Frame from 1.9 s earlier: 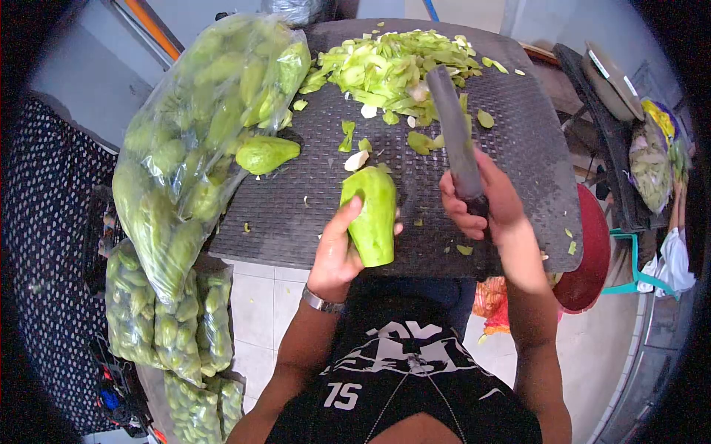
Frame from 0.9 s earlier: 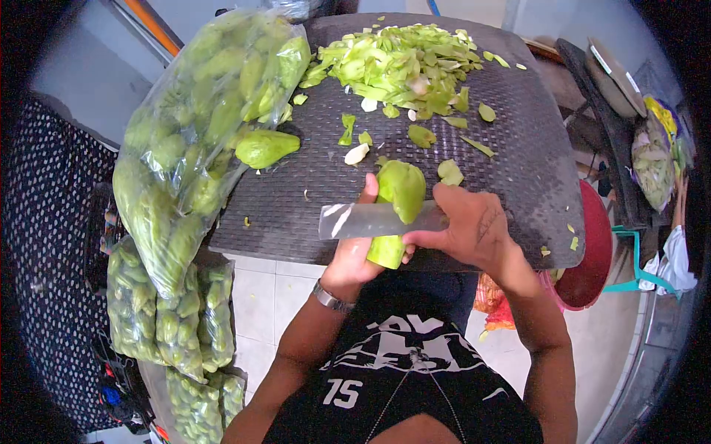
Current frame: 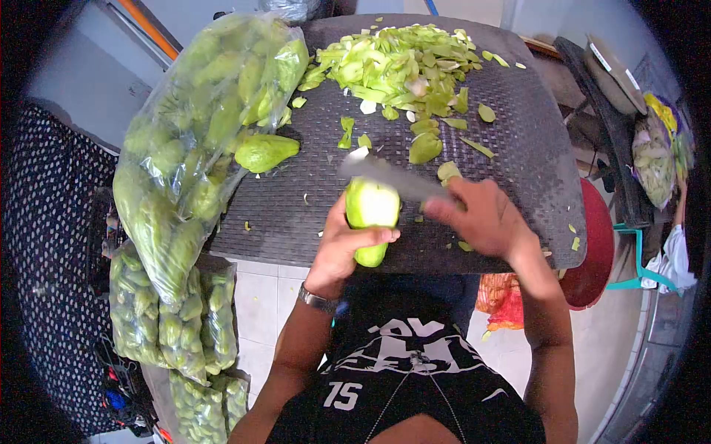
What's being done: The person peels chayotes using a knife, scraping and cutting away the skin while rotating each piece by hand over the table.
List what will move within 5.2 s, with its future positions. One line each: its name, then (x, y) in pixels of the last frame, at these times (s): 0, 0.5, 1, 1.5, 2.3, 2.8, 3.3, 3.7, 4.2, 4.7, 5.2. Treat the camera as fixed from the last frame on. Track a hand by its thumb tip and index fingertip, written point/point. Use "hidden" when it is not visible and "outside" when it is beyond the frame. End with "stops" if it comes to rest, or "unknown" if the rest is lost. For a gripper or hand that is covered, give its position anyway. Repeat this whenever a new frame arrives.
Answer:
green chayote with trimmed end: (372, 214) (386, 233) (349, 205) (347, 220) (395, 227) (406, 221) (397, 236) (392, 223) (368, 222) (367, 202) (386, 205)
black-handled kitchen knife: (413, 186) (422, 180) (436, 155) (463, 162) (410, 218) (399, 245) (433, 185) (402, 211) (454, 149) (420, 155) (380, 243)
left hand: (390, 232)/(382, 190) (398, 269)/(390, 205) (281, 186)/(357, 161) (309, 186)/(364, 189) (360, 204)/(391, 198) (379, 205)/(407, 200) (375, 212)/(408, 214) (363, 203)/(390, 199) (345, 197)/(385, 198) (348, 184)/(377, 182) (364, 185)/(401, 182)
right hand: (425, 210)/(456, 210) (437, 200)/(464, 202) (460, 161)/(476, 185) (479, 139)/(467, 194) (414, 245)/(445, 234) (410, 271)/(446, 243) (444, 209)/(475, 211) (415, 232)/(450, 221) (467, 166)/(492, 181) (428, 199)/(456, 194) (399, 267)/(429, 232)

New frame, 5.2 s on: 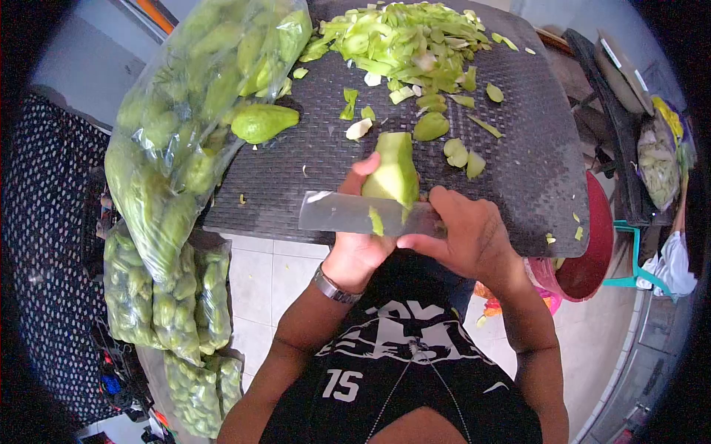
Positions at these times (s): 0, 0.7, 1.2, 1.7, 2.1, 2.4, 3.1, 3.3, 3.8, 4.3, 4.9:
green chayote with trimmed end: (391, 178) (398, 197) (397, 203) (384, 175) (383, 169) (382, 173) (374, 191) (366, 186) (388, 177) (394, 191) (397, 204)
black-handled kitchen knife: (383, 218) (416, 191) (424, 167) (451, 158) (384, 215) (386, 211) (443, 146) (465, 152) (382, 222) (410, 191) (423, 174)
left hand: (368, 156)/(408, 154) (361, 168)/(405, 162) (373, 174)/(418, 177) (354, 150)/(394, 152) (352, 154)/(386, 150) (352, 157)/(387, 156) (345, 165)/(393, 171) (337, 163)/(380, 158) (361, 167)/(395, 157) (356, 175)/(397, 174) (362, 171)/(410, 175)
right hand: (403, 244)/(436, 209) (427, 226)/(454, 209) (441, 195)/(464, 193) (474, 136)/(452, 199) (406, 239)/(440, 213) (408, 229)/(443, 205) (456, 176)/(471, 169) (476, 146)/(471, 194) (399, 250)/(436, 222) (424, 228)/(454, 208) (439, 202)/(463, 192)

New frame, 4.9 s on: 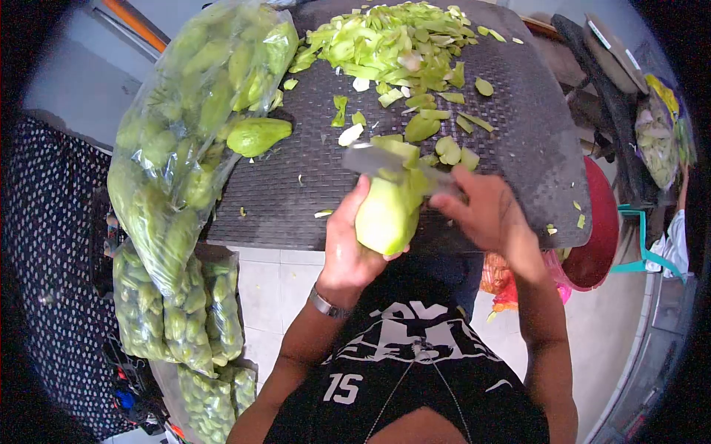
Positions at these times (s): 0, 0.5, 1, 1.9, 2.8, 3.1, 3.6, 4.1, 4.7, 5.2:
green chayote with trimmed end: (389, 206) (374, 188) (387, 180) (372, 191) (374, 183) (377, 182) (383, 184) (391, 188) (390, 207) (377, 191)
black-handled kitchen knife: (413, 174) (427, 152) (394, 209) (476, 151) (372, 228) (374, 227) (383, 222) (392, 220) (420, 164) (471, 147)
left hand: (352, 177)/(400, 177) (376, 194)/(386, 169) (397, 236)/(396, 190) (351, 176)/(386, 167) (344, 158)/(384, 168) (346, 161)/(387, 169) (355, 160)/(391, 162) (361, 165)/(399, 160) (362, 173)/(406, 184) (347, 163)/(382, 162)
right hand: (431, 201)/(456, 189) (443, 170)/(449, 209) (418, 226)/(444, 204) (484, 124)/(463, 167) (387, 256)/(427, 224) (388, 255)/(427, 223) (401, 246)/(433, 218) (413, 242)/(440, 217) (445, 178)/(462, 179) (485, 120)/(451, 144)

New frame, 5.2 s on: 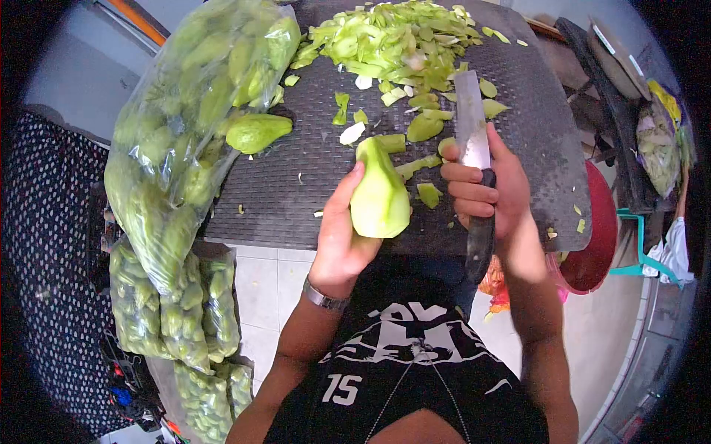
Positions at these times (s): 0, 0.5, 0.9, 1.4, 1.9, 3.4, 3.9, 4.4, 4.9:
green chayote with trimmed end: (379, 192) (384, 190) (382, 180) (385, 189) (400, 200) (389, 189) (400, 192) (392, 210) (396, 183)
black-handled kitchen knife: (475, 150) (479, 156) (375, 229) (429, 174) (402, 217) (399, 218) (409, 205) (455, 135) (392, 226)
left hand: (349, 163)/(384, 162) (364, 161)/(393, 162) (356, 173)/(384, 157) (360, 159)/(393, 162) (379, 176)/(408, 171) (355, 162)/(397, 160) (369, 166)/(404, 163) (358, 171)/(415, 182) (371, 160)/(407, 170)
right hand: (489, 122)/(455, 146) (481, 136)/(466, 158) (391, 257)/(426, 222) (438, 202)/(452, 218) (422, 236)/(455, 217) (414, 246)/(448, 226) (427, 230)/(456, 218) (463, 163)/(479, 177) (410, 255)/(437, 222)

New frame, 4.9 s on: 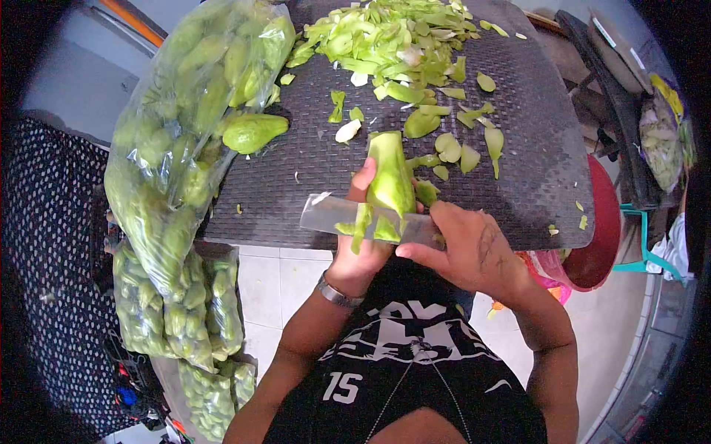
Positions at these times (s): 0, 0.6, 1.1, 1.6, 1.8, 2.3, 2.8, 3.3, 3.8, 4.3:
green chayote with trimmed end: (390, 181) (391, 205) (383, 179) (392, 183) (395, 186) (376, 198) (372, 197) (377, 186) (389, 199) (388, 193)
black-handled kitchen knife: (387, 225) (447, 139) (379, 208) (396, 208) (393, 218) (535, 120) (457, 147) (383, 235) (403, 192) (395, 202)
left hand: (364, 159)/(402, 167) (356, 171)/(416, 175) (349, 163)/(381, 157) (356, 168)/(388, 162) (368, 168)/(394, 154) (346, 167)/(390, 164) (348, 160)/(384, 163) (347, 159)/(383, 161) (354, 170)/(382, 159) (352, 175)/(379, 163)
right hand: (404, 254)/(434, 220) (458, 156)/(475, 185) (402, 232)/(435, 213) (420, 235)/(454, 218) (416, 243)/(451, 220) (548, 134)/(501, 170) (451, 180)/(457, 208) (399, 267)/(436, 231) (415, 234)/(447, 211) (413, 236)/(448, 211)

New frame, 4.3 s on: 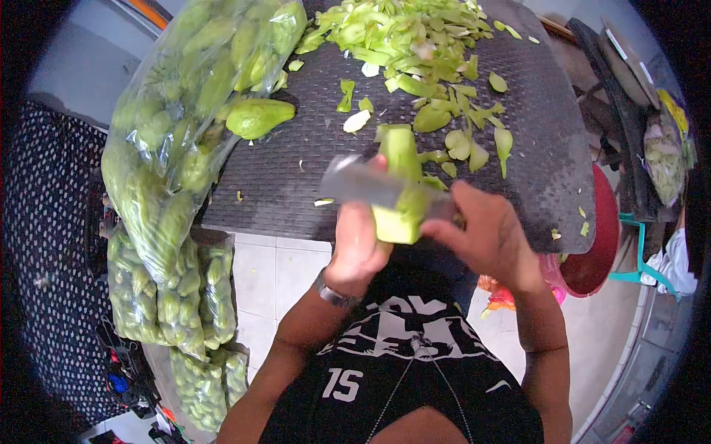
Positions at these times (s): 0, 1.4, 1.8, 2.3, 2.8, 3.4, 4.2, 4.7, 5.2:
green chayote with trimmed end: (398, 186) (399, 209) (399, 203) (383, 182) (396, 173) (396, 175) (395, 172) (397, 167) (398, 180)
black-handled kitchen knife: (404, 196) (447, 158) (431, 176) (491, 133) (383, 222) (380, 222) (396, 215) (390, 212) (411, 182)
left hand: (362, 165)/(389, 155) (374, 170)/(411, 172) (374, 173)/(401, 169) (358, 156)/(389, 154) (366, 159)/(399, 158) (387, 225)/(385, 153) (347, 165)/(381, 147) (364, 151)/(401, 147) (354, 173)/(382, 150)
right hand: (422, 232)/(457, 209) (458, 197)/(491, 194) (447, 201)/(475, 188) (504, 168)/(521, 183) (399, 256)/(432, 218) (398, 257)/(436, 224) (417, 241)/(452, 214) (413, 240)/(450, 218) (430, 214)/(456, 207)

